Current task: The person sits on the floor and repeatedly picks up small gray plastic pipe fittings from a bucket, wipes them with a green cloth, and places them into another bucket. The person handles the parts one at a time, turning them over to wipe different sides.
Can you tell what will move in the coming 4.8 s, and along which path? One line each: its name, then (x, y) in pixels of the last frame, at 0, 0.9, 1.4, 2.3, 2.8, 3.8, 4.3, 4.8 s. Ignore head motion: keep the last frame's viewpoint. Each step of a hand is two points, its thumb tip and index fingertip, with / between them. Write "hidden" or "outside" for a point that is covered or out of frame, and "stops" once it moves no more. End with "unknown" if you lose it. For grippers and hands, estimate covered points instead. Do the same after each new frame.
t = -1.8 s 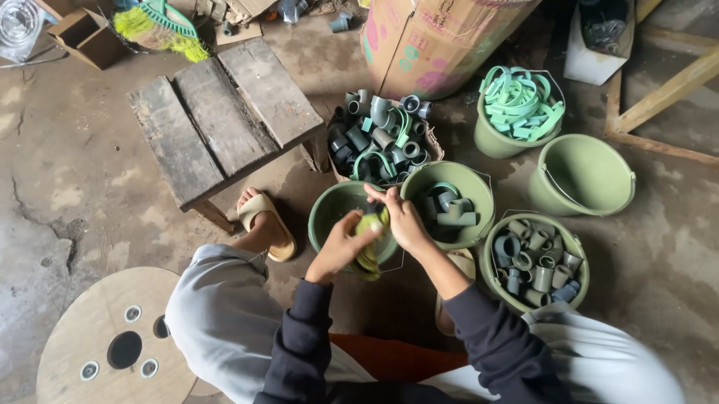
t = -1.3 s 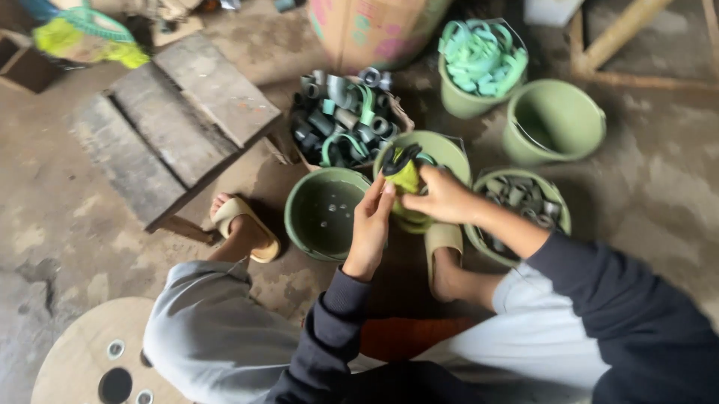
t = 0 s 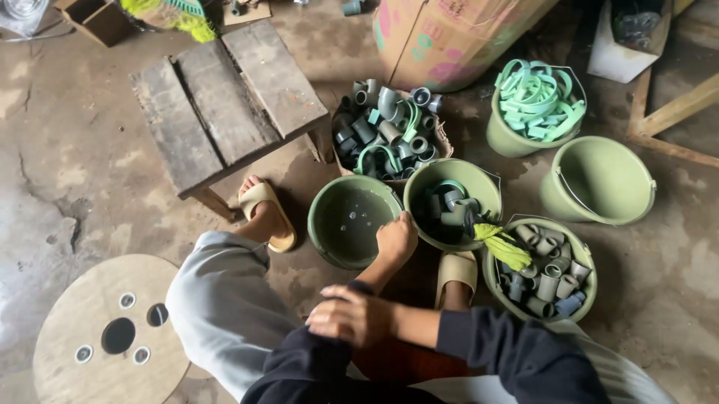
gray straight pipe coupling: hidden (357, 149) (359, 151) (354, 227) (352, 222) (355, 211) (352, 211) (349, 212)
left hand: (409, 223)/(405, 226) (355, 158)/(346, 153) (339, 145)/(341, 140) (350, 222)/(341, 227) (344, 221)/(349, 231) (349, 203)/(351, 215) (347, 203)/(346, 212) (347, 205)/(339, 213)
right hand: (334, 326)/(316, 323) (360, 145)/(358, 144) (366, 152)/(372, 152) (356, 224)/(361, 230) (357, 212)/(359, 222) (356, 211)/(359, 211) (348, 215)/(353, 214) (348, 210)/(353, 214)

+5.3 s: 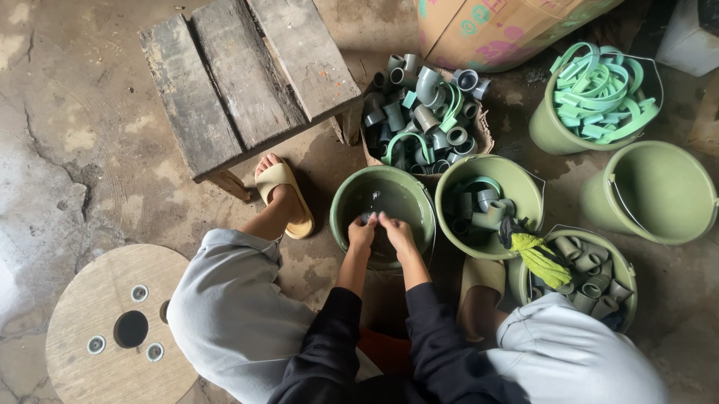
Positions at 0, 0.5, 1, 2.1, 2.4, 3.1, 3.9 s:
green and dark gray cloth: (535, 256) (535, 256) (535, 256) (535, 256) (535, 256) (537, 234) (533, 272)
gray straight pipe coupling: (376, 218) (382, 219) (383, 216) (402, 208) (416, 224) (541, 216) (425, 230)
left hand: (377, 212)/(367, 214) (379, 214)/(376, 214) (390, 215)/(375, 200) (403, 216)/(402, 197) (419, 231)/(412, 214) (549, 230)/(541, 204) (417, 211)/(425, 199)
right hand: (380, 214)/(382, 224) (390, 210)/(389, 222) (384, 226)/(400, 209) (400, 220)/(411, 196) (426, 229)/(428, 216) (543, 245)/(548, 224) (597, 269)/(614, 254)

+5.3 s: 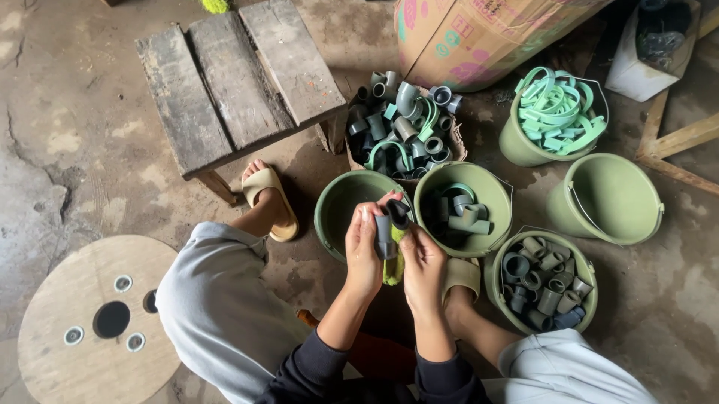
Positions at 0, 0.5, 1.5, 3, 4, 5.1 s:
green and dark gray cloth: (395, 245) (396, 247) (366, 239) (394, 257) (397, 276) (413, 263)
gray straight pipe coupling: (384, 236) (387, 242) (354, 216) (391, 239) (410, 235) (434, 229)
left hand: (367, 205)/(389, 213) (372, 212)/(386, 222) (329, 201)/(350, 202) (382, 216)/(404, 221) (394, 225)/(404, 208) (406, 229)/(407, 206)
right hand: (404, 235)/(401, 223) (403, 235)/(401, 231) (371, 249)/(366, 233) (388, 242)/(395, 232) (408, 237)/(396, 252) (441, 234)/(441, 236)

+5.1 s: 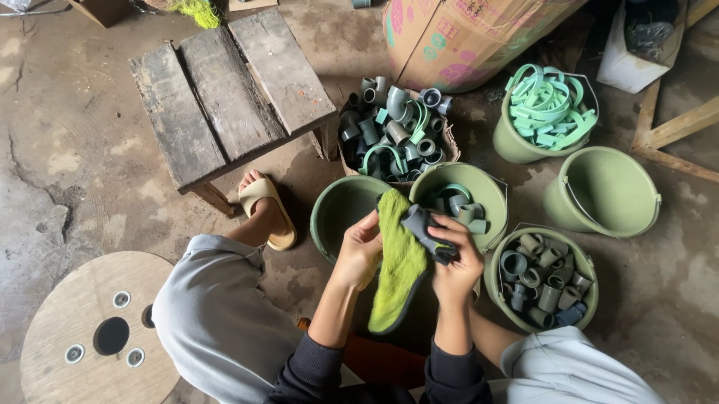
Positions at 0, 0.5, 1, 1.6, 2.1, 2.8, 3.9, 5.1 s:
gray straight pipe coupling: (420, 226) (414, 233) (412, 238) (414, 240) (419, 241) (414, 241) (392, 221) (405, 233)
left hand: (394, 228)/(395, 205) (399, 237)/(396, 233) (390, 237)/(385, 236) (391, 236)/(392, 230) (397, 229)/(395, 231) (389, 231)/(389, 228) (370, 213)/(388, 219) (385, 221)/(393, 223)
right hand: (428, 231)/(427, 232) (412, 242)/(406, 251) (423, 235)/(419, 229) (416, 244)/(419, 227) (417, 238)/(412, 232) (410, 240)/(411, 226) (408, 265)/(435, 230) (415, 237)/(425, 217)

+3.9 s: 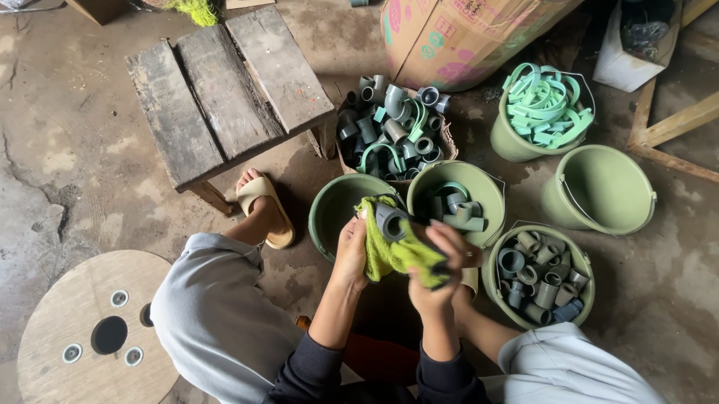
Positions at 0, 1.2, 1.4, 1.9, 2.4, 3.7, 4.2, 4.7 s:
green and dark gray cloth: (399, 251) (386, 257) (388, 249) (388, 251) (419, 244) (382, 251) (382, 246) (421, 243)
gray straight pipe coupling: (391, 221) (404, 233) (408, 233) (406, 231) (410, 228) (400, 229) (394, 224) (425, 219)
left hand: (369, 213)/(386, 218) (384, 221)/(392, 223) (385, 234)/(379, 232) (386, 231)/(382, 232) (398, 244)/(399, 248) (370, 228)/(377, 200) (361, 221)/(380, 210) (418, 220)/(397, 223)
right hand: (407, 264)/(434, 229) (413, 237)/(424, 217) (391, 249)/(441, 208) (396, 245)/(423, 219) (435, 233)/(451, 204) (390, 243)/(422, 209) (391, 241)/(407, 201) (447, 219)/(454, 215)

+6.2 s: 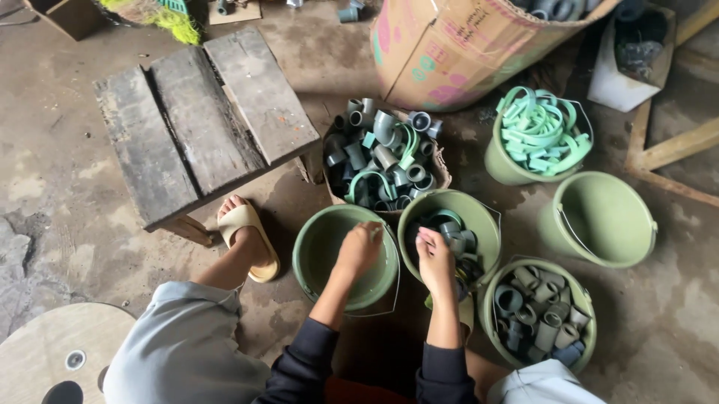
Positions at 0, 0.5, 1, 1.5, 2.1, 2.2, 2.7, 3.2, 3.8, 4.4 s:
small blue-gray pipe fitting: hidden hidden (356, 177) (341, 195) (329, 244) (330, 243) (336, 246) (336, 249) (339, 255) (346, 257)
left hand: (382, 231)/(381, 226) (344, 182)/(347, 173) (348, 176)/(346, 174) (342, 206)/(337, 200) (333, 246)/(325, 240) (333, 247)/(323, 240) (344, 255)/(334, 241) (333, 247)/(331, 233) (329, 239)/(330, 252) (339, 247)/(336, 260)
right hand: (419, 237)/(421, 227) (360, 172)/(356, 171) (363, 180)/(359, 166) (356, 205)/(347, 191) (363, 251)/(362, 250) (365, 251)/(364, 255) (341, 230)/(340, 238) (366, 257)/(365, 259) (333, 268)/(335, 238) (347, 262)/(353, 261)

